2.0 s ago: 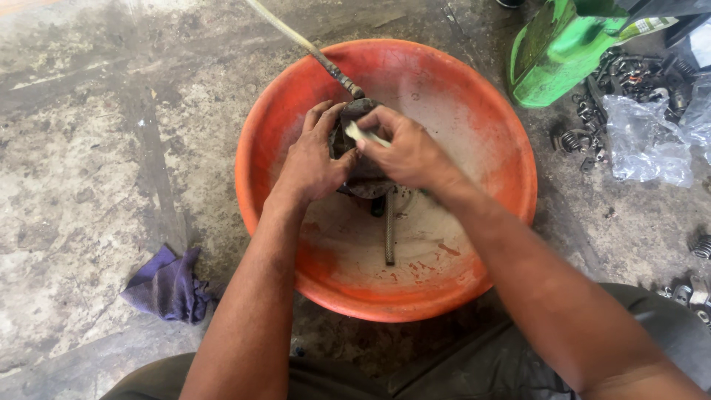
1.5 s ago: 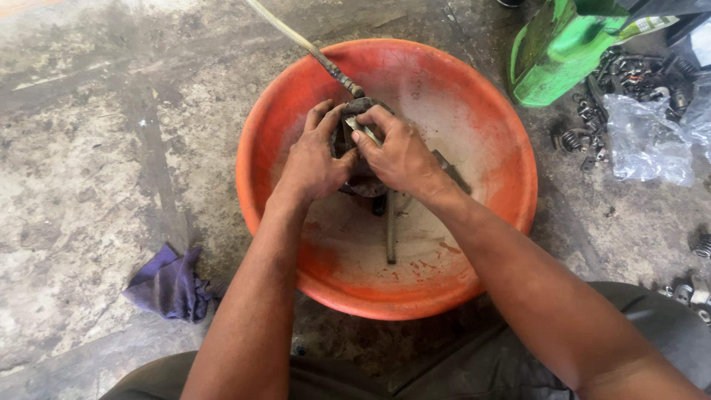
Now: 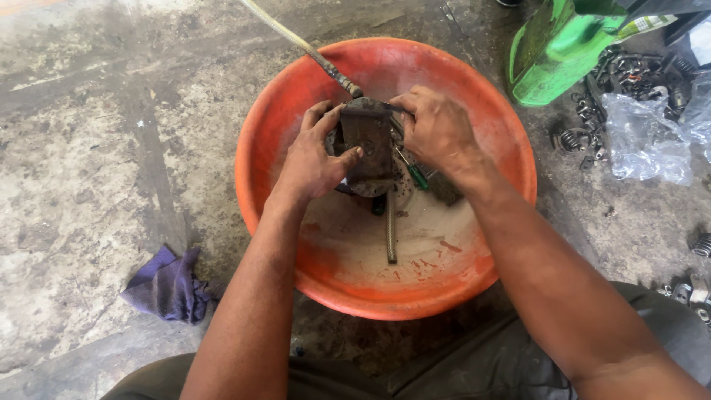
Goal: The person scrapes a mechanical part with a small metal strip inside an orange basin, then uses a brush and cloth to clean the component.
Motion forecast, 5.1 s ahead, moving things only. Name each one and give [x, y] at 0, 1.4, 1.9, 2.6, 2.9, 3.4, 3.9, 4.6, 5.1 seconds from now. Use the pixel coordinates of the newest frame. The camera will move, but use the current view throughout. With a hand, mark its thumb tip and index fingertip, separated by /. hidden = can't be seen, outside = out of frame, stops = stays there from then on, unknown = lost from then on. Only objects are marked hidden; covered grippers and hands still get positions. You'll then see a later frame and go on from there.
small flat metal strip: [394, 109] [390, 143] [388, 144] [388, 145] [390, 141] [386, 142] [382, 125] [378, 148] [371, 153]
left hand: [358, 155]/[342, 107] [347, 137]/[339, 107] [345, 138]/[339, 107] [348, 137]/[340, 107] [347, 138]/[339, 108] [347, 137]/[341, 108] [345, 135]/[341, 109] stops
right hand: [404, 112]/[393, 103] [390, 146]/[392, 137] [389, 145]/[390, 138] [387, 145]/[390, 140] [389, 143]/[391, 134] [390, 144]/[385, 138] [381, 133]/[384, 126] [376, 151]/[378, 142] [365, 157]/[368, 146]

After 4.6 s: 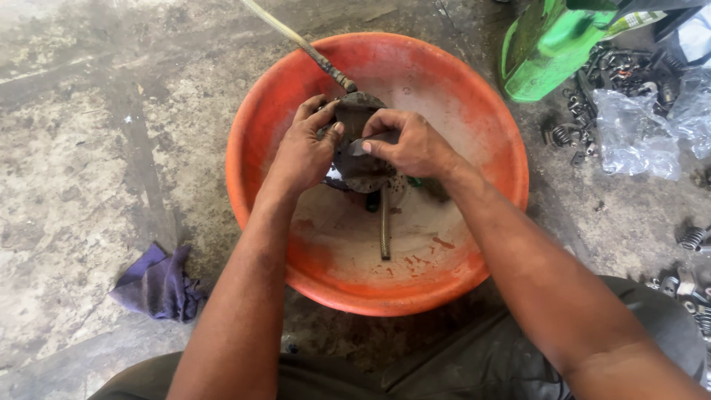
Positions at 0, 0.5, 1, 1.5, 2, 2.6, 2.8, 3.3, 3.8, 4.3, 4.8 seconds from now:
small flat metal strip: [372, 142] [365, 146] [372, 151] [378, 159] [367, 164] [392, 162] [395, 178] [392, 168] [360, 177] [375, 158] [385, 150]
right hand: [370, 145]/[372, 136] [359, 151]/[363, 140] [372, 156]/[378, 144] [376, 164]/[381, 150] [367, 168]/[373, 156] [394, 167]/[398, 155] [402, 178]/[401, 175] [386, 174]/[391, 174] [371, 177]/[376, 172] [373, 168]/[382, 151] [378, 162]/[390, 145]

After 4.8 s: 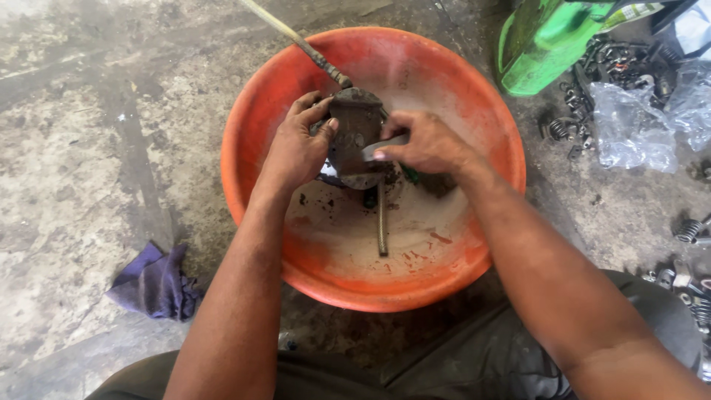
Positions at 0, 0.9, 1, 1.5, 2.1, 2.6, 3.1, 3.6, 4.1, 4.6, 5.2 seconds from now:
small flat metal strip: [381, 147] [364, 145] [382, 141] [365, 148] [372, 131] [376, 119] [357, 127] [385, 125] [367, 126] [386, 126] [387, 127]
right hand: [373, 158]/[385, 141] [363, 156]/[376, 139] [372, 153]/[384, 136] [362, 160]/[376, 143] [363, 139]/[379, 127] [364, 125]/[385, 117] [356, 130]/[369, 126] [371, 129]/[387, 121] [362, 130]/[379, 124] [372, 129]/[393, 127] [376, 130]/[395, 127]

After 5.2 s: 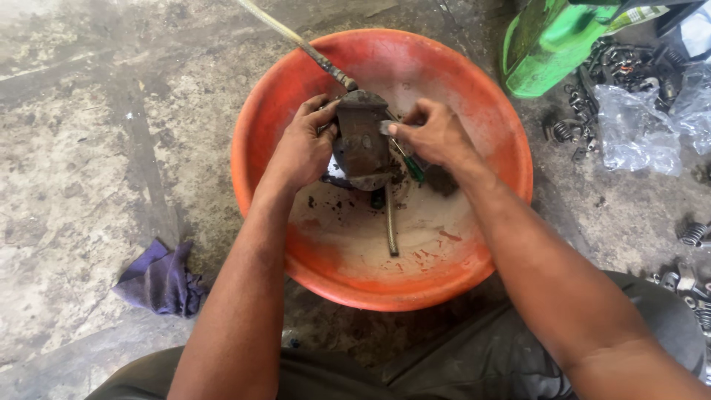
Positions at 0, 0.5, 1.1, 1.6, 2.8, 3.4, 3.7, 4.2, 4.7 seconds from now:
small flat metal strip: [391, 128] [387, 129] [385, 129] [382, 130] [395, 168] [391, 119] [386, 143] [382, 130] [380, 132]
right hand: [381, 130]/[400, 128] [387, 132]/[399, 121] [384, 148]/[388, 145] [388, 135]/[380, 126] [390, 166]/[394, 180] [408, 117]/[392, 113] [392, 141]/[385, 133] [383, 130]/[383, 123] [378, 132]/[382, 123]

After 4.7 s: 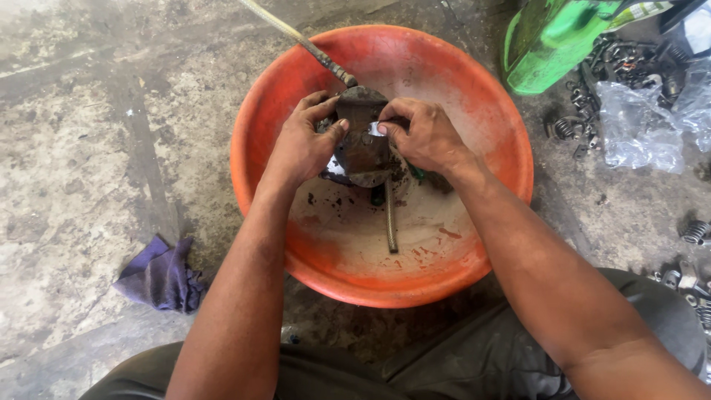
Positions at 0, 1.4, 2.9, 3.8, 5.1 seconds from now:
small flat metal strip: [380, 129] [371, 137] [368, 146] [380, 151] [365, 164]
right hand: [378, 128]/[382, 120] [370, 137]/[375, 130] [372, 142]/[376, 149] [380, 147]/[387, 151] [373, 163]/[378, 164]

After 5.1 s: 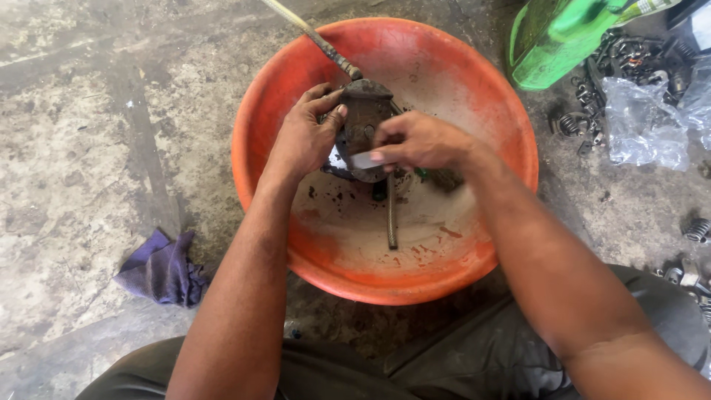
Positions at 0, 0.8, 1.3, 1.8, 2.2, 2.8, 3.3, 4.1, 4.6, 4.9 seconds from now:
small flat metal strip: [368, 159] [391, 157] [423, 147] [402, 124] [404, 124] [404, 130] [392, 138] [388, 138] [396, 153] [401, 160]
right hand: [375, 158]/[381, 159] [395, 161]/[401, 155] [419, 150]/[424, 139] [411, 117]/[396, 122] [407, 116]/[397, 128] [412, 120]/[398, 130] [402, 123]/[396, 129] [396, 121]/[389, 130] [405, 143]/[396, 141] [410, 161]/[412, 153]

